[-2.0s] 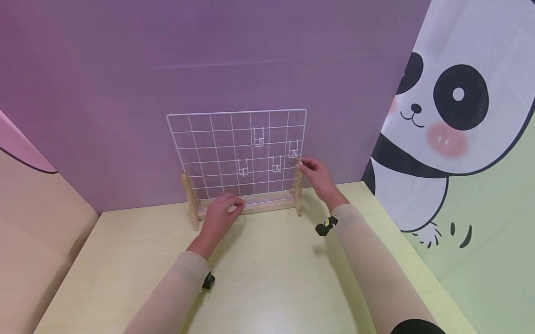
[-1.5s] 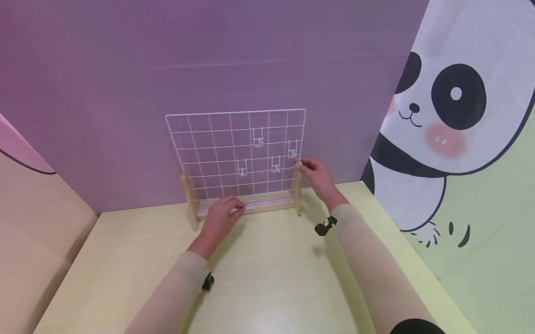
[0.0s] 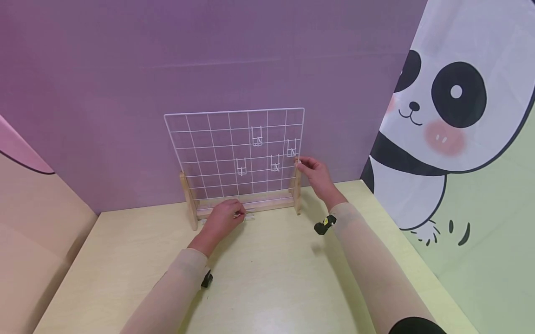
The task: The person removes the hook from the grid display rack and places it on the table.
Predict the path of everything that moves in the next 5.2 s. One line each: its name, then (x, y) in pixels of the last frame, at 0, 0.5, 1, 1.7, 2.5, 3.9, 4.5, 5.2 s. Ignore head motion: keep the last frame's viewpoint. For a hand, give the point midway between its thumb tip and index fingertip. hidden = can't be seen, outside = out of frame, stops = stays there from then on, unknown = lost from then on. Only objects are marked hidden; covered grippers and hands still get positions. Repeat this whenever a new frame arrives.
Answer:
left hand: (238, 214) (239, 218) (240, 221) (239, 223) (238, 217) (236, 180) (239, 176) (238, 176)

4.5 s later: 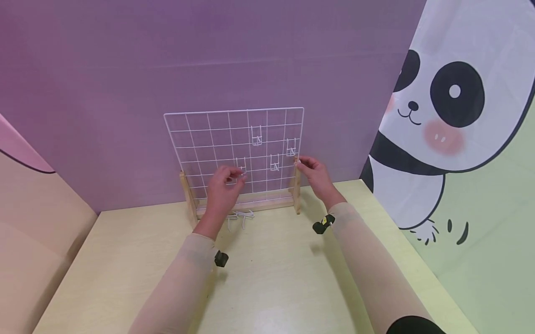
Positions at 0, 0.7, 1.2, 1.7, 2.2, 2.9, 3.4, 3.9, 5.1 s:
white wire hook: (242, 168) (241, 167) (240, 163) (242, 162) (243, 165) (247, 169) (252, 175) (256, 181) (262, 192)
left hand: (238, 175) (237, 175) (233, 168) (234, 167) (235, 169) (238, 174) (243, 178) (246, 182) (252, 193)

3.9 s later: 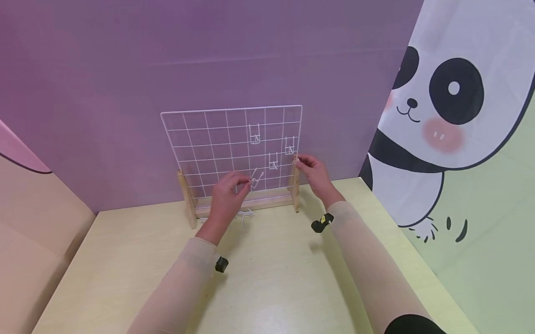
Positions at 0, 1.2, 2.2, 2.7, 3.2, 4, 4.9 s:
white wire hook: (255, 180) (261, 191) (263, 201) (264, 205) (264, 208) stops
left hand: (245, 181) (250, 192) (252, 203) (252, 207) (253, 210) (254, 214) (256, 217)

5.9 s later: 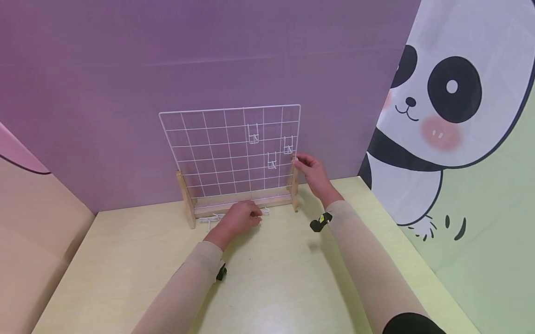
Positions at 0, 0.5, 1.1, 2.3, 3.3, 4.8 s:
left hand: (254, 217) (254, 215) (252, 209) (247, 178) (249, 144) (249, 139)

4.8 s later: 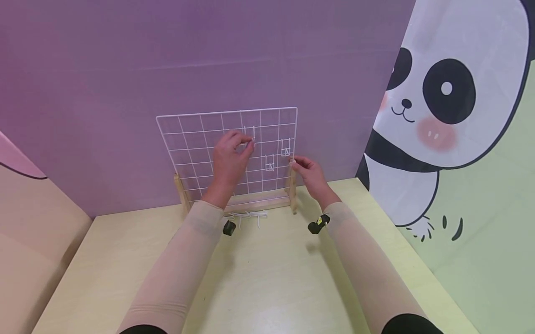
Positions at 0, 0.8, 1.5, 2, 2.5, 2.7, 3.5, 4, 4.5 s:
white wire hook: (250, 138) (250, 133) (248, 141) (248, 149) (247, 155) (247, 158) (248, 168) (250, 173) (254, 179)
left hand: (246, 141) (245, 135) (244, 145) (243, 152) (242, 159) (241, 162) (243, 171) (244, 177) (247, 183)

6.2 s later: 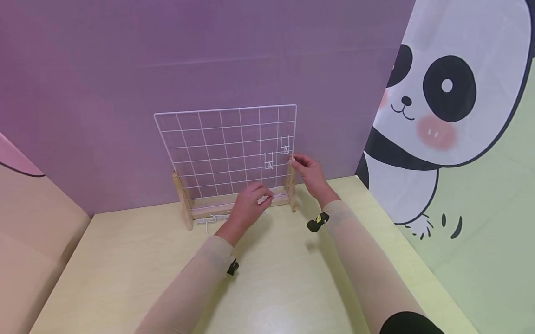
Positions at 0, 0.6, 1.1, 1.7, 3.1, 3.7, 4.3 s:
white wire hook: (276, 196) (280, 200) (283, 202) (283, 204) (283, 209) stops
left hand: (266, 196) (270, 202) (274, 204) (274, 205) (273, 212) stops

